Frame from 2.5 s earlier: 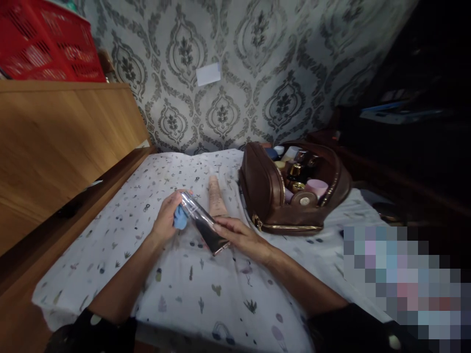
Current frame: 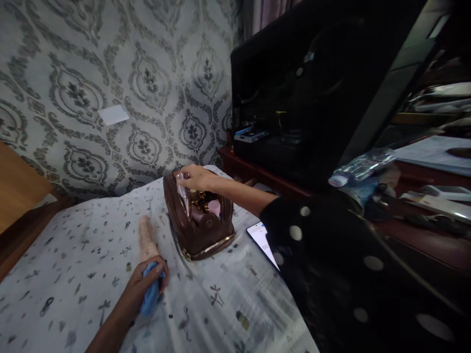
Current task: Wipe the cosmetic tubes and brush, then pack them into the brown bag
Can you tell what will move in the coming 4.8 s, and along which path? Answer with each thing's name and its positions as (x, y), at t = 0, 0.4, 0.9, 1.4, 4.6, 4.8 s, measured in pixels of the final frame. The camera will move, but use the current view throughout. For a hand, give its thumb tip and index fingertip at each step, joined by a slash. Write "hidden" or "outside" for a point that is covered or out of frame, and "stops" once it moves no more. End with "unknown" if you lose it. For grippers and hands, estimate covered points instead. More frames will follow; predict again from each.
peach cosmetic tube: (148, 240) (148, 240) (148, 240) (148, 240) (148, 251) (150, 252)
blue wiping cloth: (151, 290) (151, 292) (151, 292) (151, 293) (140, 259) (131, 288)
left hand: (165, 263)/(166, 276) (165, 265)/(167, 277) (165, 265)/(167, 276) (165, 265)/(168, 276) (149, 241)/(140, 229) (144, 255)/(145, 247)
right hand: (180, 182)/(181, 182) (181, 193)/(178, 195) (193, 207)/(179, 199) (189, 197)/(183, 196) (154, 264)/(155, 256) (138, 280)/(144, 247)

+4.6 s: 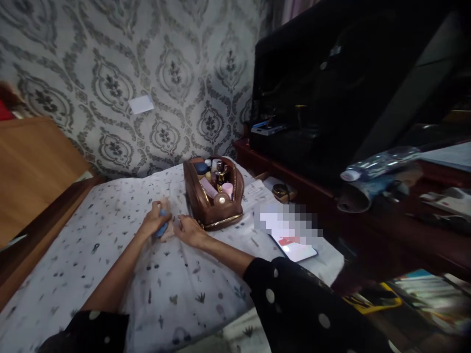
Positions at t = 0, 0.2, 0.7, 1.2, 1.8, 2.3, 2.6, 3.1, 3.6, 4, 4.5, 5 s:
peach cosmetic tube: (169, 222) (169, 222) (167, 246) (165, 250) (167, 250) (167, 250) (167, 250) (168, 249) (170, 246) (169, 247) (169, 245) (165, 252)
blue wiping cloth: (162, 227) (157, 244) (145, 245) (143, 250) (143, 251) (144, 250) (143, 250) (143, 236) (148, 239) (145, 242) (145, 240) (141, 240)
left hand: (170, 214)/(162, 204) (168, 221)/(167, 217) (151, 223)/(161, 214) (154, 226)/(160, 227) (152, 230)/(160, 225) (151, 231)/(161, 222) (149, 225)/(160, 226) (139, 219)/(144, 217) (149, 230)/(158, 217) (150, 234)/(158, 223) (148, 230)/(156, 221) (145, 228)/(154, 220)
right hand: (175, 229)/(175, 224) (162, 239)/(166, 217) (164, 239)/(160, 234) (161, 249)/(161, 239) (161, 251)/(163, 237) (160, 248)/(163, 238) (160, 250)/(162, 240) (161, 247)/(162, 240) (164, 241)/(163, 238) (163, 250)/(163, 233) (163, 246)/(164, 231) (162, 240)/(159, 239)

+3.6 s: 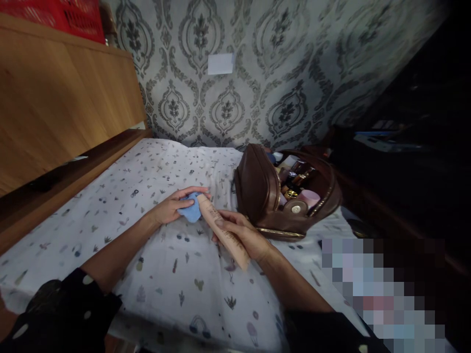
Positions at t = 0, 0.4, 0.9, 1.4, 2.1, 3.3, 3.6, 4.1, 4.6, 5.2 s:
peach cosmetic tube: (222, 231) (221, 232) (221, 231) (219, 237) (215, 218) (219, 210) (214, 214) (198, 212) (191, 215) (168, 217)
blue wiping cloth: (191, 209) (188, 211) (189, 209) (186, 207) (201, 220) (209, 214) (201, 219) (180, 205) (169, 217) (213, 220)
left hand: (196, 201)/(207, 191) (196, 205)/(205, 197) (196, 200)/(203, 194) (195, 197)/(202, 193) (212, 207)/(222, 204) (214, 207)/(217, 189) (209, 221)/(211, 213) (185, 195)/(190, 192) (179, 215)/(180, 209) (215, 228)/(217, 208)
right hand: (215, 222)/(206, 216) (210, 231)/(207, 210) (212, 227)/(209, 209) (216, 221)/(204, 216) (212, 216)/(216, 211) (215, 212)/(217, 211) (215, 212)/(217, 212) (214, 217)/(215, 204) (211, 225)/(213, 207) (209, 221)/(217, 222)

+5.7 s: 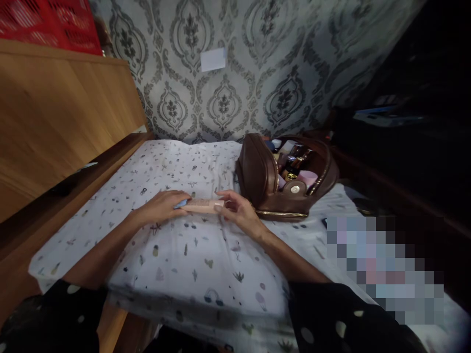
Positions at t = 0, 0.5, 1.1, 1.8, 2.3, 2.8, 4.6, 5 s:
peach cosmetic tube: (198, 206) (184, 199) (203, 200) (209, 200) (212, 194) (233, 187) (215, 192) (216, 194)
blue wiping cloth: (181, 204) (221, 205) (188, 197) (189, 202) (192, 202) (214, 201) (201, 187) (202, 188)
left hand: (189, 209)/(190, 203) (229, 208)/(229, 192) (190, 186)/(192, 183) (194, 200)/(197, 193) (200, 200)/(200, 193) (231, 197)/(224, 193) (212, 169)/(209, 168) (214, 169)/(211, 167)
right hand: (213, 209)/(217, 199) (215, 207)/(222, 202) (217, 206)/(221, 196) (218, 202)/(223, 201) (225, 195)/(227, 195) (241, 185)/(227, 190) (212, 215)/(216, 195) (211, 216)/(214, 195)

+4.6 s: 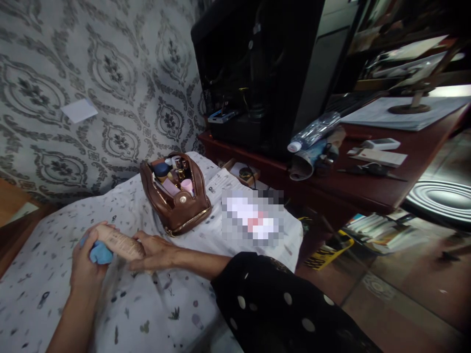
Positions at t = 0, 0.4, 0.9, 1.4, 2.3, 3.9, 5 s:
peach cosmetic tube: (121, 245) (122, 247) (121, 249) (116, 245) (121, 238) (134, 237) (134, 244)
blue wiping cloth: (100, 253) (98, 255) (95, 258) (92, 252) (91, 235) (105, 239) (97, 230)
left hand: (102, 228)/(105, 226) (102, 228)/(104, 225) (100, 231)/(102, 226) (92, 225)/(95, 226) (93, 209)/(97, 209) (102, 216)/(114, 215) (110, 216)/(115, 228)
right hand: (122, 274)/(128, 245) (121, 276)/(127, 246) (111, 269)/(122, 251) (121, 264)/(123, 247) (118, 245)/(125, 247) unknown

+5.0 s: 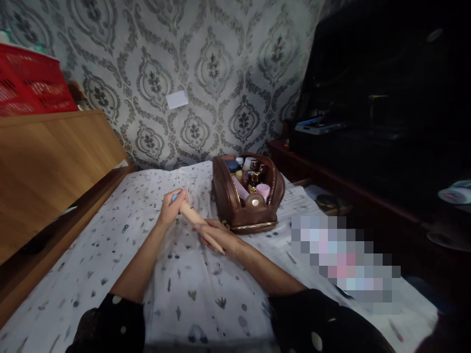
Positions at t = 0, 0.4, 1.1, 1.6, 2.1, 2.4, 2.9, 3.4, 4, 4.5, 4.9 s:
peach cosmetic tube: (199, 223) (199, 226) (199, 225) (203, 224) (196, 227) (182, 221) (168, 243) (164, 247) (174, 236) (173, 234) (182, 225)
blue wiping cloth: (175, 198) (174, 198) (174, 198) (177, 209) (180, 220) (168, 221) (164, 229) (171, 219) (166, 227) (168, 223) (176, 230)
left hand: (187, 191)/(186, 202) (186, 190)/(185, 202) (186, 190)/(185, 203) (190, 195)/(194, 190) (182, 203)/(187, 207) (177, 211)/(180, 212) (169, 223)/(173, 213) (170, 215)/(173, 208) (172, 222)/(164, 233) (169, 219)/(173, 213) (179, 228)/(182, 221)
right hand: (195, 226)/(194, 231) (196, 226)/(188, 234) (195, 227)/(189, 234) (193, 223)/(195, 229) (185, 232)/(189, 229) (177, 230)/(183, 231) (170, 219)/(178, 216) (177, 217)/(182, 218) (188, 214)/(192, 216) (187, 216)/(191, 208) (185, 220)/(188, 211)

